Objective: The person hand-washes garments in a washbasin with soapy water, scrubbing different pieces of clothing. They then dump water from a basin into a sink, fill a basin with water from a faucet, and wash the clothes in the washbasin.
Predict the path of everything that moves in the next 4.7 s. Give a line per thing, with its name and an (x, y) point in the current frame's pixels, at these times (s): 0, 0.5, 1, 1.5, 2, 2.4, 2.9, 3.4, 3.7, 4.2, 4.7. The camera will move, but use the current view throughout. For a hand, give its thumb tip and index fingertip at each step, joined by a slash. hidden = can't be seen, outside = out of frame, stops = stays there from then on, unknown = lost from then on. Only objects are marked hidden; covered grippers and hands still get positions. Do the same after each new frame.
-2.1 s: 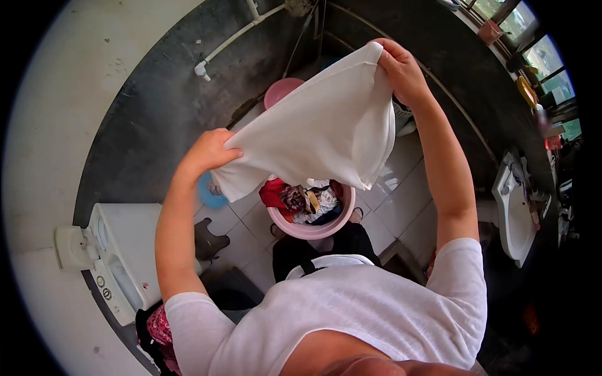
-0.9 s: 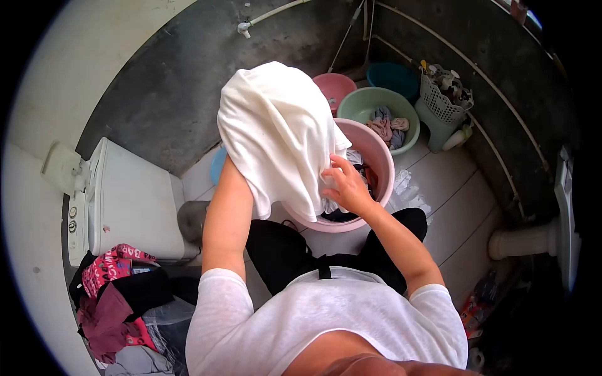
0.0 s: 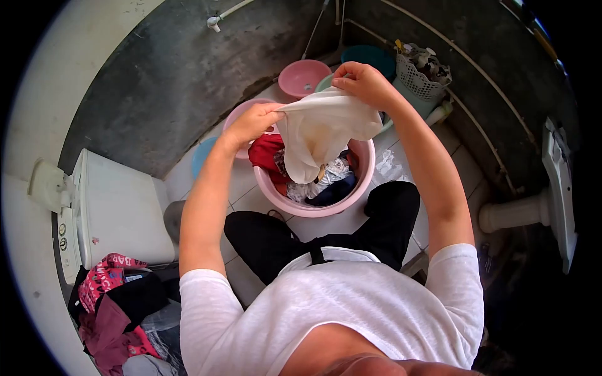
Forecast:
white garment: (322, 127) (304, 134) (292, 119) (285, 138) (301, 107) (289, 107) (268, 126) (285, 123) (284, 128) (303, 99) (324, 110)
left hand: (282, 114)/(291, 112) (276, 113)/(275, 112) (269, 74)/(297, 84) (210, 117)/(204, 121) (216, 92)/(234, 89) (232, 82)/(229, 77) (259, 75)/(292, 60) (299, 111)/(305, 83) (269, 78)/(294, 70) (262, 110)/(280, 93) (275, 146)/(275, 145)
right hand: (333, 82)/(335, 80) (349, 75)/(343, 69) (298, 141)/(296, 139) (316, 131)/(301, 108) (338, 50)/(335, 47) (337, 10)/(324, 15) (288, 109)/(283, 99) (305, 69)/(302, 73) (291, 92)/(292, 89) (383, 10)/(367, 13) (369, 26)/(369, 31)

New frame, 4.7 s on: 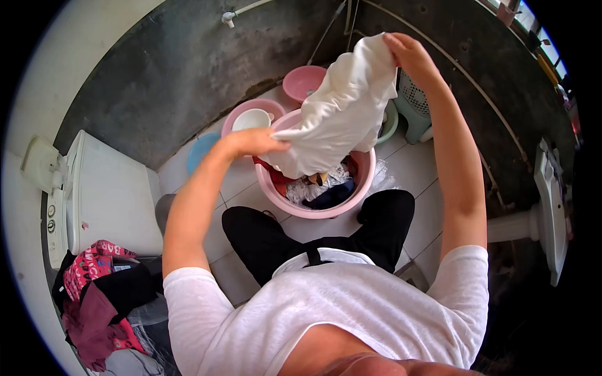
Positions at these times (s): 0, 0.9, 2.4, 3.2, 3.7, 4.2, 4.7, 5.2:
white garment: (339, 113) (302, 147) (309, 174) (313, 182) (319, 187) hidden hidden hidden
bundle of mixed dark, red and patterned clothes: (318, 186) (318, 186) (308, 138) (315, 153) (318, 152) (306, 156) (314, 171) (312, 174)
left hand: (287, 143)/(285, 142) (289, 126)/(289, 131) (300, 153)/(294, 148) (299, 151)/(289, 149) (307, 152)/(309, 157) (302, 164)/(304, 159) (310, 181)/(307, 186) (304, 153)/(293, 149)
right hand: (389, 40)/(387, 44) (336, 158)/(332, 148) (318, 167)/(319, 152) (330, 161)/(346, 152) (321, 151)/(324, 152) (319, 182)/(315, 168) (319, 199)/(324, 197) (319, 162)/(333, 147)

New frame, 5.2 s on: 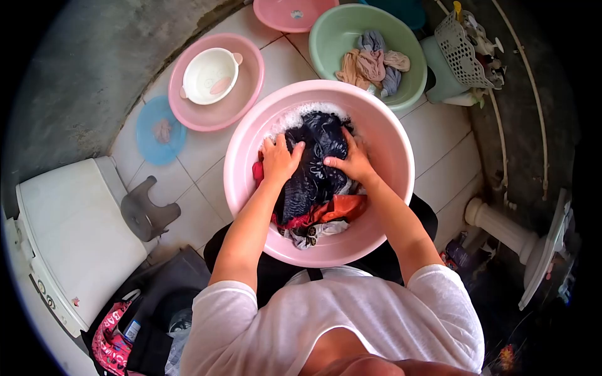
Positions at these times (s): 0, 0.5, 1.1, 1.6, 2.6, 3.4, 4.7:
white garment: hidden hidden (318, 173) (315, 153) (325, 195) hidden hidden
bundle of mixed dark, red and patterned clothes: (312, 177) (317, 178) (313, 197) (311, 193) (312, 189) (306, 185) (306, 185)
small white basin with pink handles: (210, 76) (210, 76) (210, 76) (210, 76) (210, 76) (210, 76) (214, 96)
left hand: (300, 145)/(281, 134) (286, 136)/(286, 134) (310, 227)/(297, 221) (300, 174)/(283, 159) (310, 210)/(304, 198) (268, 190)/(268, 174) (214, 115)/(217, 116)
right hand: (326, 163)/(345, 130) (340, 160)/(342, 148) (327, 235)/(333, 222) (340, 193)/(357, 165) (331, 228)/(343, 215) (311, 186)/(308, 164) (309, 185)/(311, 161)

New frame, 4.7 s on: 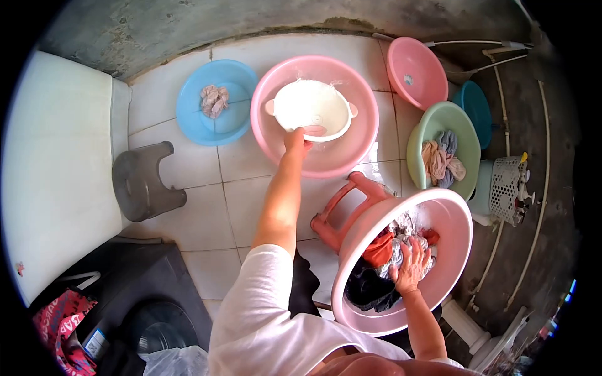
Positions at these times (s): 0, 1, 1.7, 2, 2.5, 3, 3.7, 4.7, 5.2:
small white basin with pink handles: (311, 110) (321, 99) (303, 112) (188, 166) (121, 194) (121, 194) (121, 194) hidden hidden
medium pink plastic basin: (314, 117) (314, 117) (314, 117) (314, 117) (314, 117) (317, 116) (338, 79) (504, 339) outside
left hand: (301, 130)/(299, 132) (310, 96)/(314, 72) (270, 112)/(265, 89) (181, 206)/(178, 201) (166, 194)/(171, 191) (295, 152)/(294, 152) (295, 155)/(294, 144) (493, 354)/(501, 337) outside
right hand: (392, 264)/(403, 245) (393, 264)/(404, 245) (393, 264)/(404, 246) (392, 260)/(404, 242) (393, 259)/(405, 241) (392, 262)/(403, 244) (392, 264)/(404, 246) (474, 367)/(478, 360) outside

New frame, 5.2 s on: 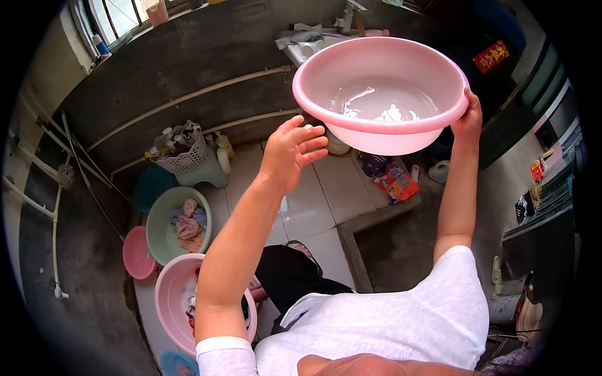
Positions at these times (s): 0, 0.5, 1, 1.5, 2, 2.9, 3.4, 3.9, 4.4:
medium pink plastic basin: (381, 94) (435, 60) (413, 29) (397, 20) (431, 43) (303, 170) (301, 156) stops
left hand: (303, 128)/(307, 120) (228, 194)/(232, 191) (161, 270)/(164, 267) (166, 287)/(167, 283) (193, 310)/(184, 307) (214, 304)/(196, 300) (211, 322)/(194, 318) (210, 331)/(195, 330) (204, 329)/(192, 322)
right hand: (466, 89)/(459, 84) (483, 30)/(484, 34) outside/(434, 1) (397, 3)/outside (466, 73)/(469, 74) (330, 176)/(332, 176) (320, 142)/(325, 138) (310, 120)/(310, 121) (321, 117)/(321, 115)

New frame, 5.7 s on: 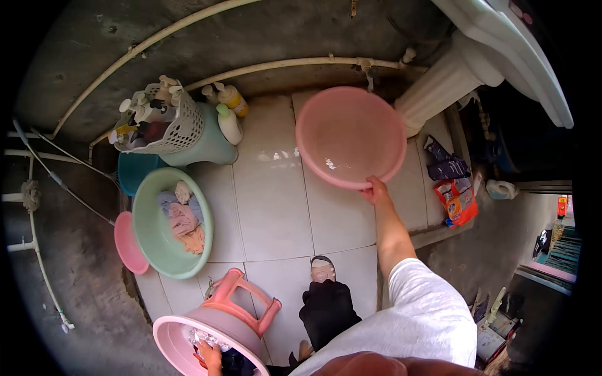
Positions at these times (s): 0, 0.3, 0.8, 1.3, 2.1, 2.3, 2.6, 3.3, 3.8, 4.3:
medium pink plastic basin: (351, 137) (366, 190) (538, 218) hidden hidden hidden (466, 232) (274, 247) stops
left hand: (216, 346)/(199, 339) (218, 339)/(198, 331) (219, 340)/(199, 332) (221, 341)/(201, 333) (229, 347)/(209, 338) (230, 349)/(210, 341) (229, 351)/(210, 345) (204, 345)/(191, 341) (201, 336)/(205, 337) (198, 334)/(204, 332)
right hand: (367, 179)/(366, 178) (391, 239)/(390, 233) (523, 283)/(527, 272) unknown

